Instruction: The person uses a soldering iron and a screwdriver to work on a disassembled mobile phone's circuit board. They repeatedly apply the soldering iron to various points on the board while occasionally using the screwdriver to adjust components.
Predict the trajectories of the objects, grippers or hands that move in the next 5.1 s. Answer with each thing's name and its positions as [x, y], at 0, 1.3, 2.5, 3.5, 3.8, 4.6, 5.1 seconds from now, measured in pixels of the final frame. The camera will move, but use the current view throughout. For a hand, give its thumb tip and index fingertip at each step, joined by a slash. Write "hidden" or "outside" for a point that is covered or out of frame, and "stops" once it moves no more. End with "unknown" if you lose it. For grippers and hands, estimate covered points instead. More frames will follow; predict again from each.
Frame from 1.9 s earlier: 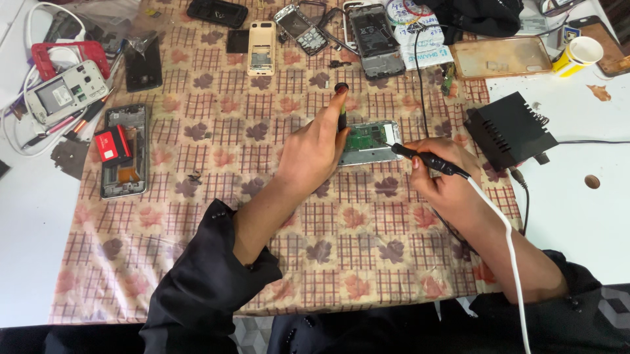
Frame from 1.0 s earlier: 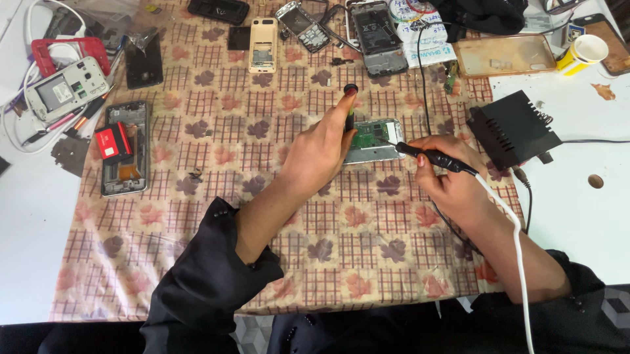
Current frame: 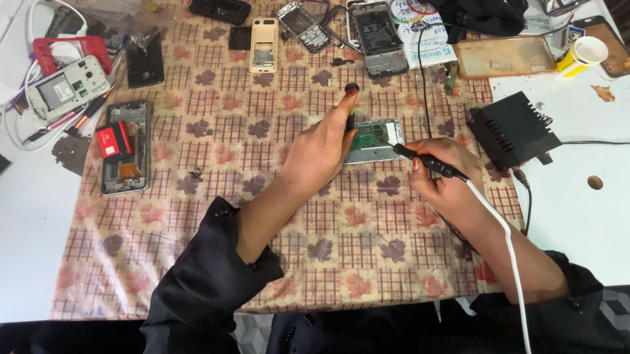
black soldering iron with white cord: [425, 159] [426, 157] [435, 153] [429, 160] [436, 151] [433, 156] [428, 163]

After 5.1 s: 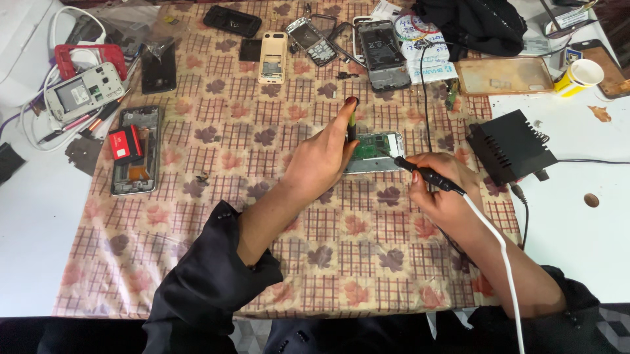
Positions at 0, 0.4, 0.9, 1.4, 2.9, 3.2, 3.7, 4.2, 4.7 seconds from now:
black soldering iron with white cord: [425, 173] [432, 167] [428, 167] [432, 167] [448, 153] [440, 156] [433, 168] [433, 170] [439, 166]
right hand: [413, 174]/[420, 160] [422, 170]/[424, 157] [418, 169]/[422, 155] [421, 171]/[422, 157] [439, 150]/[455, 146] [429, 154]/[444, 148] [416, 170]/[428, 160] [415, 170]/[432, 160] [421, 166]/[438, 155]

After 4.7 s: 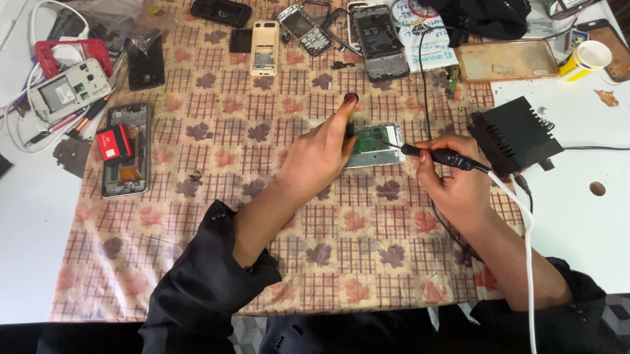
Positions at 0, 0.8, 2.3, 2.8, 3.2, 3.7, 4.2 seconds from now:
black soldering iron with white cord: [439, 156] [435, 157] [450, 140] [441, 150] [424, 172] [444, 148] [440, 156]
right hand: [421, 157]/[439, 145] [417, 159]/[433, 146] [440, 138]/[456, 132] [431, 150]/[445, 142] [412, 171]/[427, 162] [435, 146]/[448, 139] [426, 155]/[442, 145]

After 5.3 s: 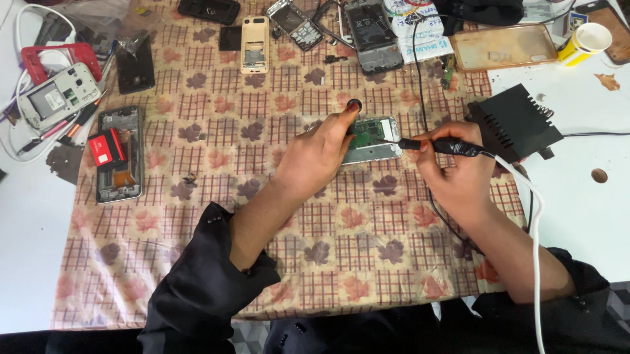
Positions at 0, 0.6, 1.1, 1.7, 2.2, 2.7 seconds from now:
left hand: [351, 139]/[349, 105] [351, 138]/[349, 107] [352, 140]/[340, 95] [355, 142]/[348, 99] stops
right hand: [424, 143]/[441, 133] [422, 148]/[434, 139] [420, 150]/[436, 138] [421, 146]/[436, 137] [422, 148]/[438, 137] [416, 155]/[433, 141]

